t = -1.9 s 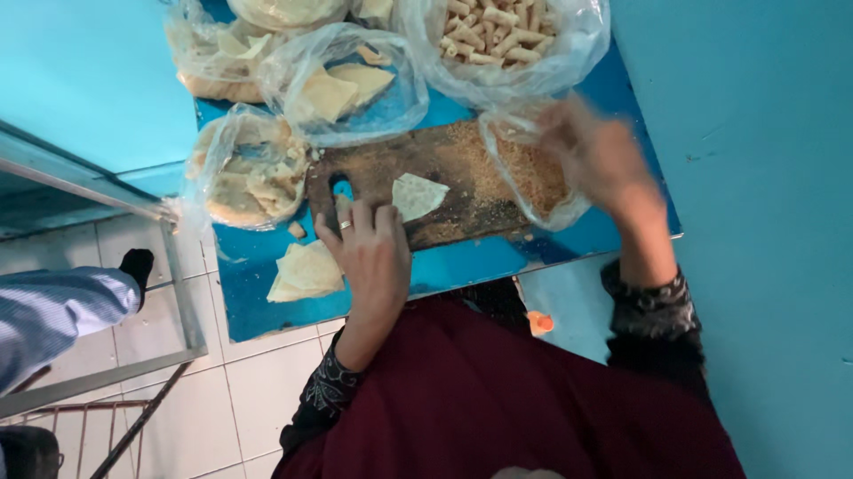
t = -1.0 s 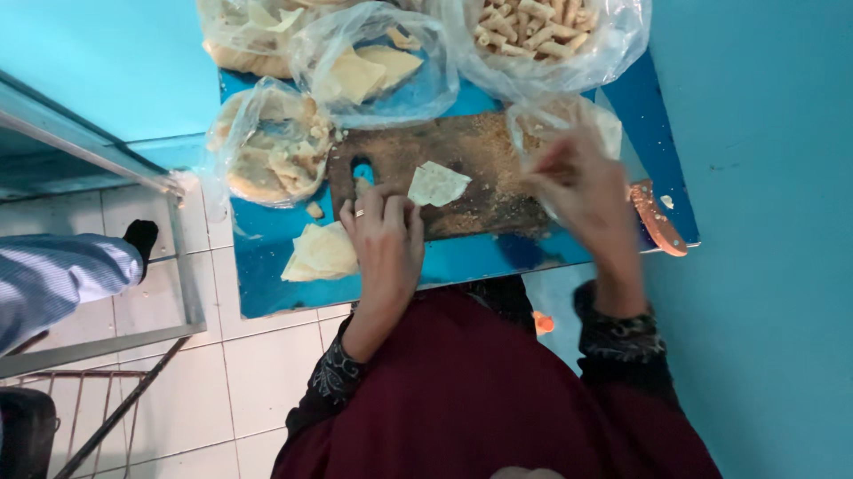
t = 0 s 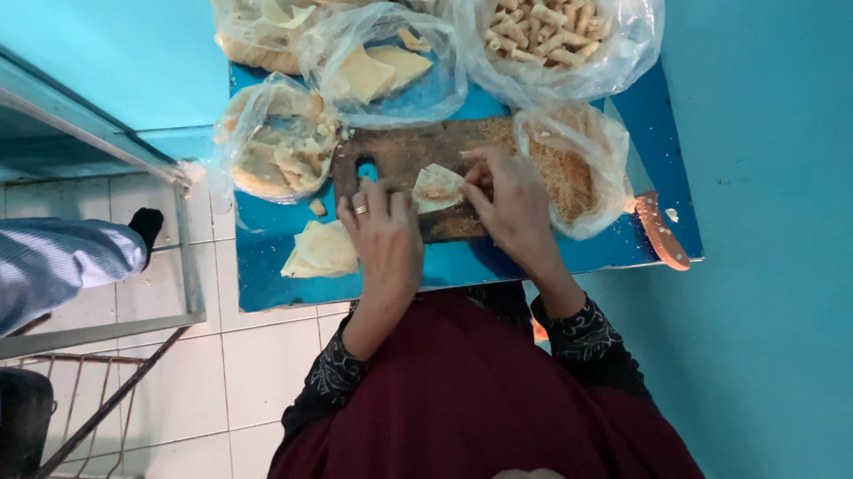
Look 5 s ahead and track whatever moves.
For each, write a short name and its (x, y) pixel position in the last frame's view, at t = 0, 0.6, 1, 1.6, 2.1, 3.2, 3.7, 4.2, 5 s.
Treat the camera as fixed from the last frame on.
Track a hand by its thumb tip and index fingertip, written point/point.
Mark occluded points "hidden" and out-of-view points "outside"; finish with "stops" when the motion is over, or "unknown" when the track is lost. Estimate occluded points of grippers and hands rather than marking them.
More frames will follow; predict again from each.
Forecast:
left hand: (413, 203)/(408, 197) (419, 201)/(415, 187) (414, 206)/(407, 198) (419, 197)/(420, 188) (420, 188)/(428, 175) (425, 207)/(427, 190) (424, 208)/(421, 194) stops
right hand: (465, 187)/(468, 159) (462, 184)/(467, 156) (459, 186)/(464, 157) (457, 185)/(463, 156) (458, 184)/(465, 156) (445, 201)/(443, 168) (453, 195)/(454, 168) (444, 200)/(443, 182) (438, 196)/(443, 186)

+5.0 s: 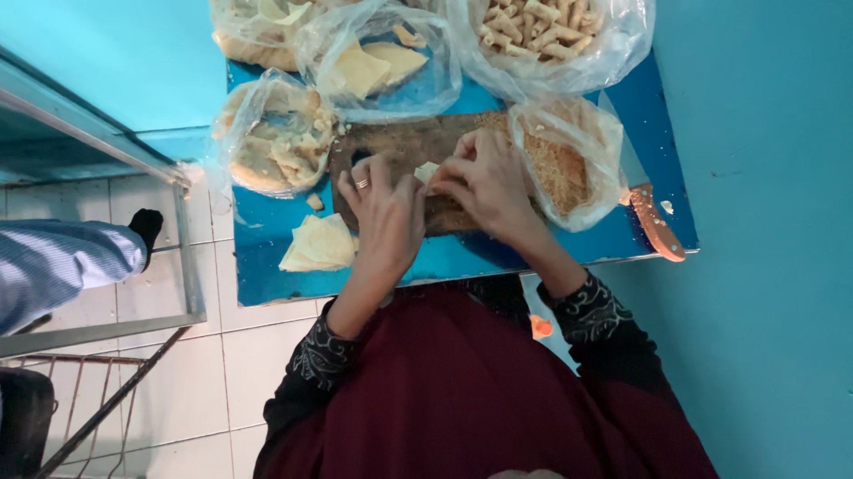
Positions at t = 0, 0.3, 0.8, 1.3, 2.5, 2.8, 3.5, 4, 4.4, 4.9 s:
small pale pastry wrapper: (426, 174) (429, 172) (431, 187) (431, 188) (428, 188) (431, 204) (361, 219) (306, 233) (325, 232) (353, 231)
left hand: (422, 192)/(416, 186) (420, 189)/(416, 179) (417, 204)/(420, 193) (426, 205)/(421, 196) (404, 210)/(391, 177) (435, 228)/(431, 205) (367, 236)/(359, 219) (325, 244)/(303, 232) (341, 241)/(323, 230) (372, 243)/(357, 233)
right hand: (436, 191)/(440, 182) (435, 192)/(439, 178) (436, 201)/(440, 190) (438, 202)/(442, 192) (442, 193)/(438, 163) (442, 216)/(446, 172) (407, 209)/(384, 186) (353, 170)/(311, 151) (385, 204)/(348, 206) (415, 229)/(369, 226)

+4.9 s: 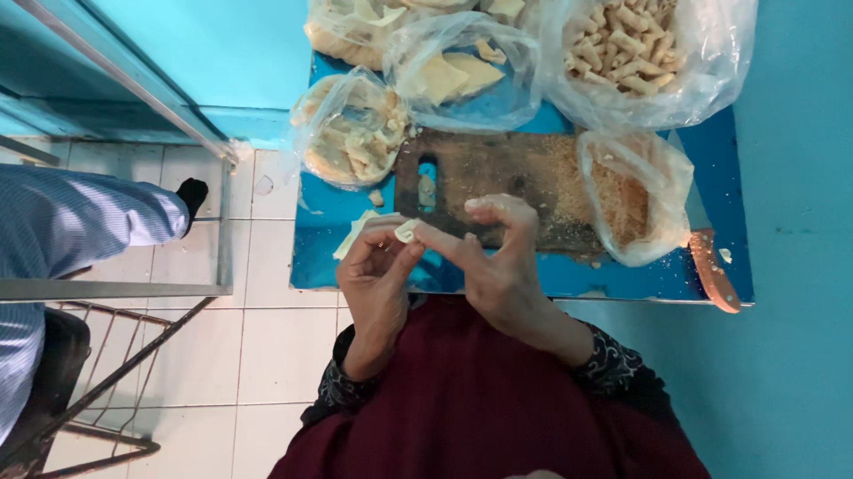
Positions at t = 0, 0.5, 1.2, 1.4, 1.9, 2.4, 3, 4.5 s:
small pale pastry wrapper: (407, 232) (451, 248) (468, 254) (450, 244) (448, 246) (448, 241) (451, 235) hidden
small stack of pastry wrappers: (353, 236) (353, 236) (353, 236) (353, 236) (353, 236) (353, 236) (353, 236) (432, 222)
left hand: (421, 246)/(409, 234) (452, 259)/(446, 245) (463, 264)/(460, 250) (452, 257)/(449, 243) (449, 257)/(447, 243) (454, 258)/(447, 242) (458, 254)/(452, 238) (365, 259)/(331, 211)
right hand: (467, 239)/(426, 230) (477, 262)/(470, 261) (490, 229)/(473, 222) (494, 244)/(466, 218) (482, 269)/(464, 237) (508, 257)/(458, 239) (463, 257)/(469, 222) (435, 237)/(439, 182)

